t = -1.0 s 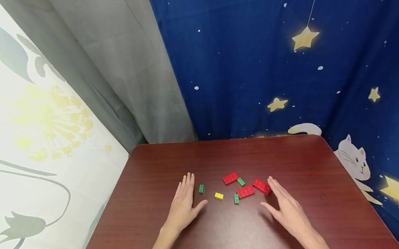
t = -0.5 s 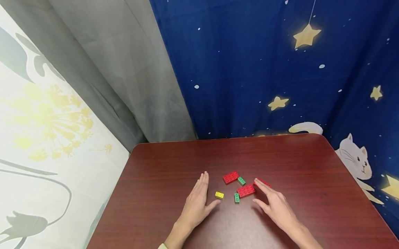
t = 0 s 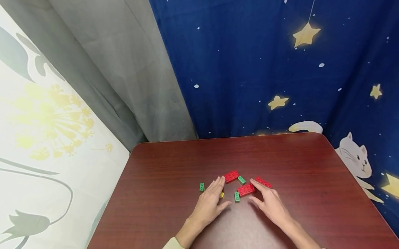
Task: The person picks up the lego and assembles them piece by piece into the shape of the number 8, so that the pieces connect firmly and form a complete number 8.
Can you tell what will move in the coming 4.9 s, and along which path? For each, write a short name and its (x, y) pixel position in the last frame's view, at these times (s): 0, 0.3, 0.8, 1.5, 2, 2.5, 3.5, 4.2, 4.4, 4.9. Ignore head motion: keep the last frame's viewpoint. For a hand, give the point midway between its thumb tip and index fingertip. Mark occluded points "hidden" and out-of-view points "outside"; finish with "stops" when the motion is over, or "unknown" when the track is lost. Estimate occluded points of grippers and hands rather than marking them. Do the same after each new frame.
left hand: (224, 191) (231, 194) (235, 196) (234, 197) (231, 195) stops
right hand: (247, 189) (245, 189) (245, 189) (246, 191) (243, 194) (241, 195) stops

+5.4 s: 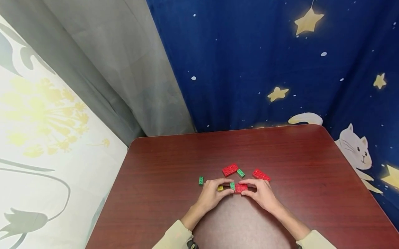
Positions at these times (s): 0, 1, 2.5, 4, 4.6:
right hand: (236, 189) (237, 189) (241, 179) (238, 173) (238, 173)

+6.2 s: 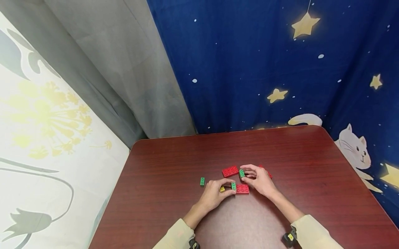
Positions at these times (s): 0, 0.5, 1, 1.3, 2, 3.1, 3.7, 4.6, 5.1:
small green lego brick: (242, 174) (244, 174) (245, 178) (246, 181) (246, 186) (247, 187) (246, 187) (240, 185) (240, 185)
right hand: (238, 174) (239, 174) (240, 180) (241, 183) (241, 187) (241, 189) (241, 189) (235, 185) (235, 186)

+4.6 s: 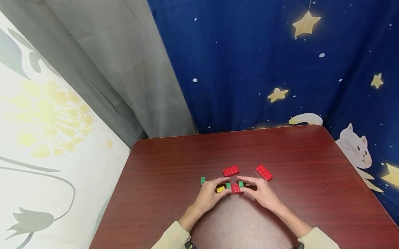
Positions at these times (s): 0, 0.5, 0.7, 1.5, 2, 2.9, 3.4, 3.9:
right hand: (235, 184) (235, 186) (235, 186) (234, 186) (235, 187) (234, 187) (237, 184) (258, 171)

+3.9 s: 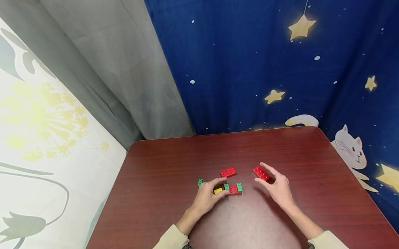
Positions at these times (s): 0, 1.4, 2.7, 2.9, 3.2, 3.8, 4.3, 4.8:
red lego brick: (261, 174) (262, 174) (247, 177) (245, 177) (241, 179) (235, 184) stops
right hand: (255, 172) (260, 175) (246, 180) (243, 180) (240, 180) (235, 185) stops

